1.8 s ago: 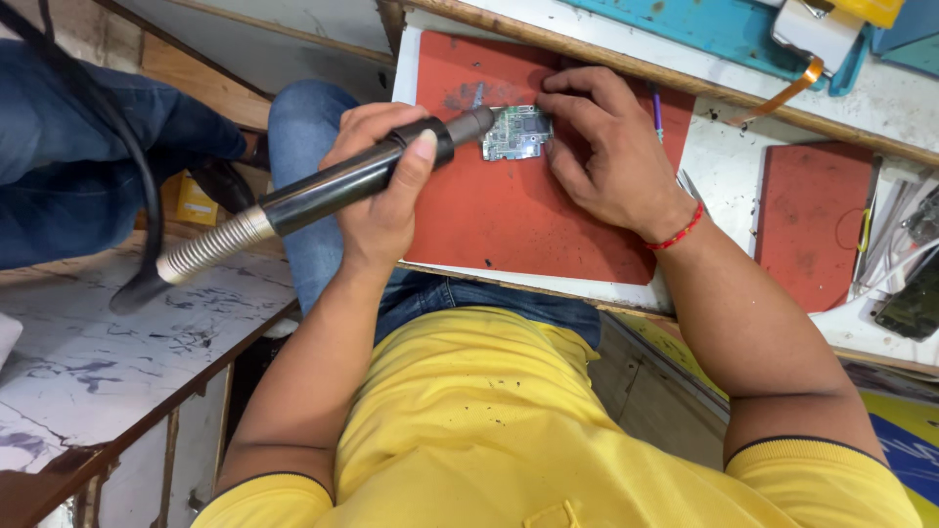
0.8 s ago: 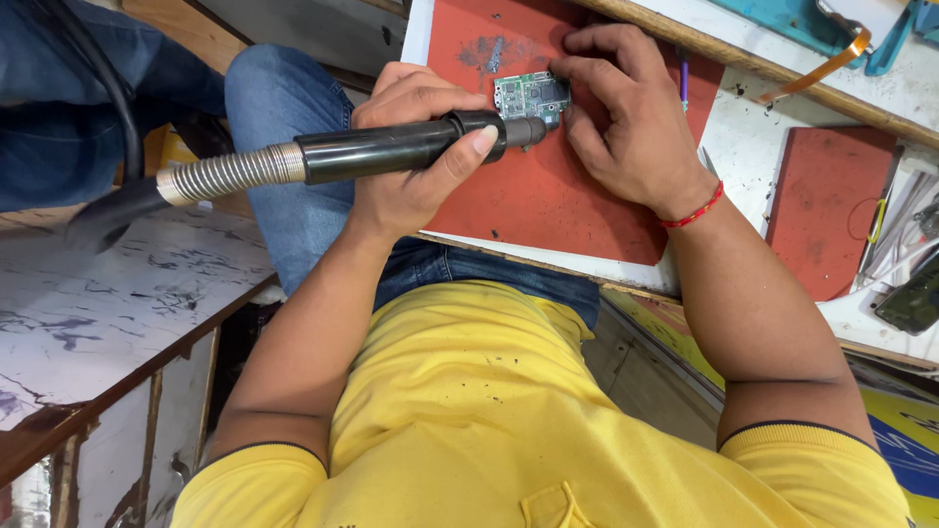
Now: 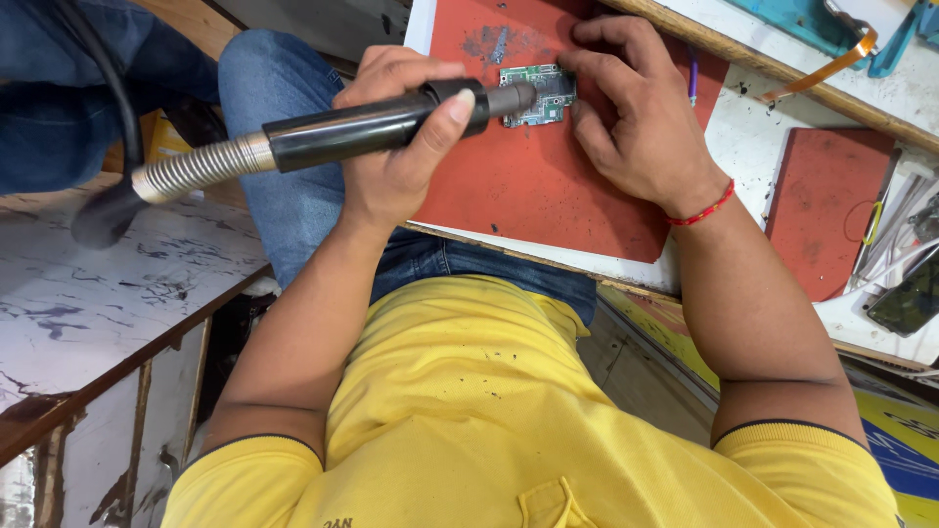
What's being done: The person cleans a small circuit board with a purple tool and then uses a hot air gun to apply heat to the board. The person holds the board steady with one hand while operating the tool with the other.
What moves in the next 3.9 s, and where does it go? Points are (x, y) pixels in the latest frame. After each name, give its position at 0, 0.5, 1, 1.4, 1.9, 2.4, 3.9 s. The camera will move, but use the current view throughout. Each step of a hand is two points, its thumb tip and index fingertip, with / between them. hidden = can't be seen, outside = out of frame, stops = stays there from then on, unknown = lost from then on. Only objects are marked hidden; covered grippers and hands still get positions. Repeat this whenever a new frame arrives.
black hot air gun: (337, 136) (336, 134) (352, 135) (352, 137) (362, 145) (354, 146) (366, 168)
small green circuit board: (537, 95) (563, 88) (562, 101) (554, 108) (546, 107) (536, 93) (546, 110)
left hand: (473, 108)/(459, 80) (470, 105)/(459, 78) (479, 108)/(465, 84) (489, 118)/(472, 84) (499, 125)/(478, 77) (488, 123)/(471, 89) (481, 143)/(473, 110)
right hand: (577, 107)/(566, 60) (557, 126)/(570, 55) (582, 127)/(563, 59) (571, 131)/(558, 63) (582, 117)/(569, 66) (570, 113)/(573, 58) (590, 134)/(577, 77)

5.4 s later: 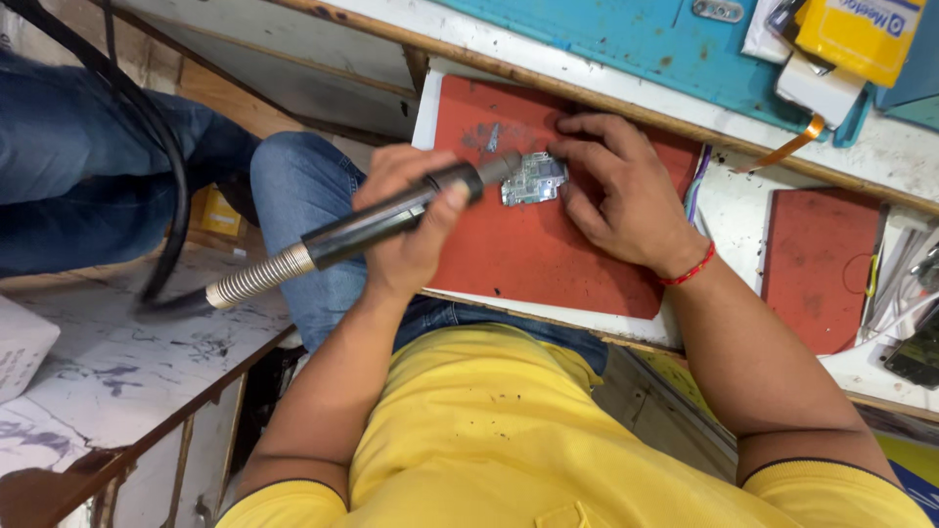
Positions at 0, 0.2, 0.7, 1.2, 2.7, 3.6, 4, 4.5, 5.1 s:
small green circuit board: (534, 177) (534, 173) (531, 169) (530, 167) (540, 155) (533, 162) stops
right hand: (570, 185)/(556, 141) (569, 183)/(555, 139) (564, 178)/(555, 133) (563, 174)/(558, 126) (544, 189)/(553, 130) (554, 182)/(555, 116) (559, 174)/(550, 126) stops

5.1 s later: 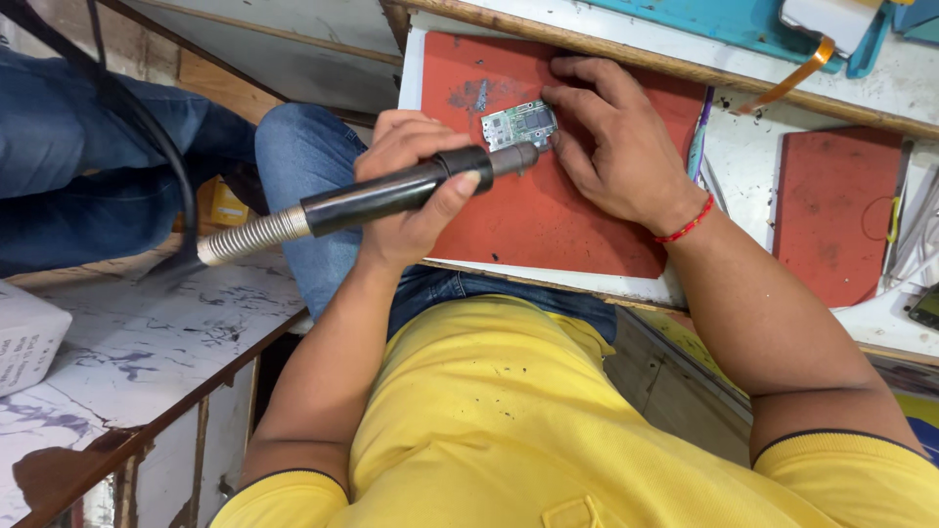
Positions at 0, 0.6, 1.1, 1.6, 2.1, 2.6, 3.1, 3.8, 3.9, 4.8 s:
black hot air gun: (367, 201) (348, 188) (349, 194) (334, 192) (348, 197) (352, 199) (353, 198) (344, 193) (339, 193) (352, 196)
small green circuit board: (519, 128) (520, 132) (520, 123) (523, 118) (527, 118) (530, 112) (523, 118) (508, 132) (508, 125) (499, 121)
left hand: (470, 167)/(457, 139) (457, 154)/(442, 126) (462, 167)/(446, 134) (447, 159)/(431, 131) (454, 160)/(438, 132) (457, 159)/(443, 132) (450, 149)/(432, 118) (447, 152)/(434, 129) (436, 140)/(422, 119) (460, 161)/(438, 134)
right hand: (556, 136)/(545, 88) (554, 145)/(542, 89) (537, 153)/(531, 87) (546, 147)/(537, 82) (546, 151)/(536, 86) (557, 138)/(542, 76) (549, 144)/(542, 77) (548, 138)/(538, 94) stops

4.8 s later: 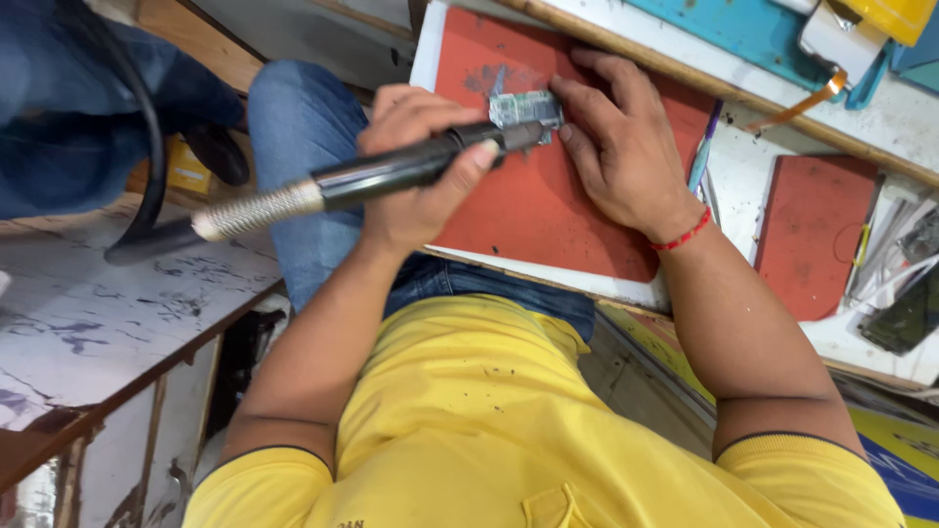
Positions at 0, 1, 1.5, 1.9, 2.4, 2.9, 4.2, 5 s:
black hot air gun: (374, 175) (395, 187) (373, 180) (375, 175) (370, 173) (368, 175) (380, 178) (375, 171)
right hand: (567, 135)/(560, 85) (572, 140)/(564, 87) (576, 133)/(573, 88) (576, 135)/(574, 92) (577, 135)/(570, 89) (566, 151)/(568, 84) (572, 139)/(580, 81) (578, 135)/(576, 94)

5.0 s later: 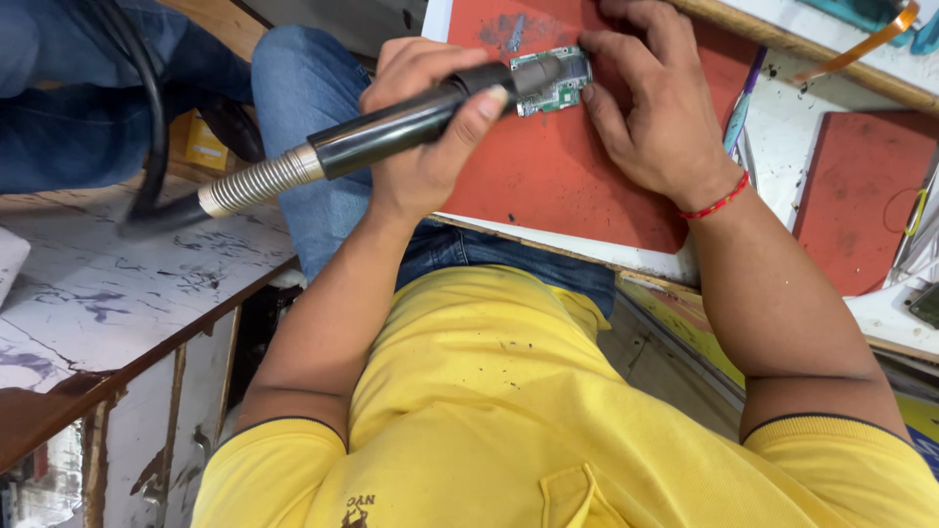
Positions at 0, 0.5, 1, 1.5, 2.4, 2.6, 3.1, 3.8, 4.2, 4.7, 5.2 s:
black hot air gun: (379, 135) (366, 129) (356, 124) (370, 134) (373, 145) (378, 134) (380, 139) (380, 134) (370, 131) stops
small green circuit board: (552, 81) (549, 76) (548, 74) (570, 78) (584, 81) (588, 86) (572, 96) (555, 90) (549, 85) (552, 84) (556, 81)
left hand: (499, 99)/(478, 61) (489, 87)/(469, 57) (480, 89)/(464, 60) (496, 105)/(479, 71) (501, 123)/(483, 85) (508, 114)/(489, 74) (508, 110)/(488, 65) (513, 108)/(492, 73) (499, 92)/(476, 55) (496, 83)/(473, 51) (506, 97)/(484, 62)
right hand: (596, 91)/(595, 44) (586, 92)/(593, 44) (584, 92)/(591, 47) (583, 107)/(589, 28) (609, 110)/(600, 46) (608, 118)/(598, 49) (600, 123)/(595, 52) (596, 98)/(590, 46) (590, 88)/(593, 46) (596, 88)/(592, 41) (597, 88)/(583, 36)

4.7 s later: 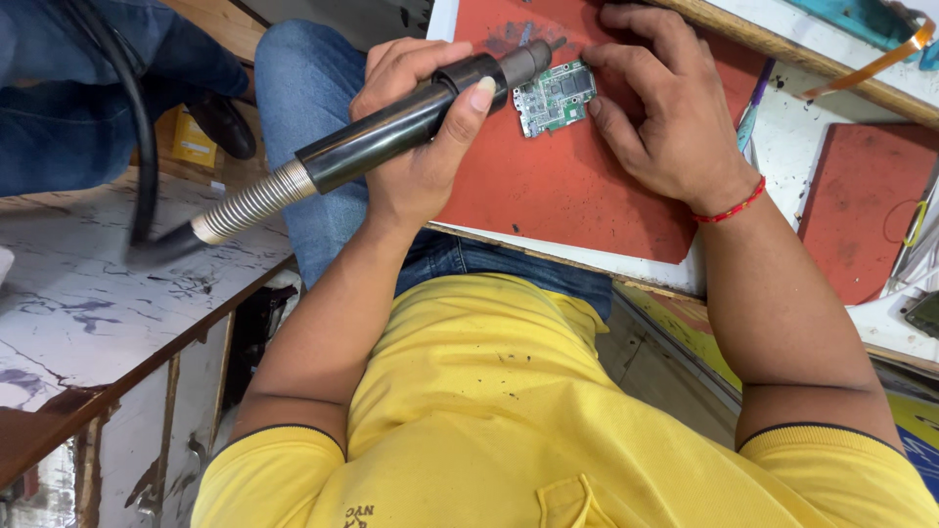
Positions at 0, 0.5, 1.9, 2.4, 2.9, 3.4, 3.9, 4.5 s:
black hot air gun: (370, 141) (372, 138) (373, 144) (359, 143) (374, 138) (386, 148) (397, 150) (394, 153)
small green circuit board: (555, 98) (559, 96) (561, 91) (585, 83) (588, 95) (590, 94) (586, 95) (584, 90)
left hand: (501, 100)/(478, 67) (511, 114)/(489, 78) (502, 113)/(481, 86) (487, 103)/(468, 69) (504, 117)/(485, 80) (516, 119)/(492, 80) (526, 131)/(505, 90) (513, 114)/(488, 74)
right hand: (598, 104)/(596, 58) (600, 104)/(587, 52) (604, 105)/(598, 56) (602, 118)/(607, 52) (605, 129)/(594, 56) (617, 121)/(606, 59) (617, 121)/(608, 54) (630, 102)/(622, 43)

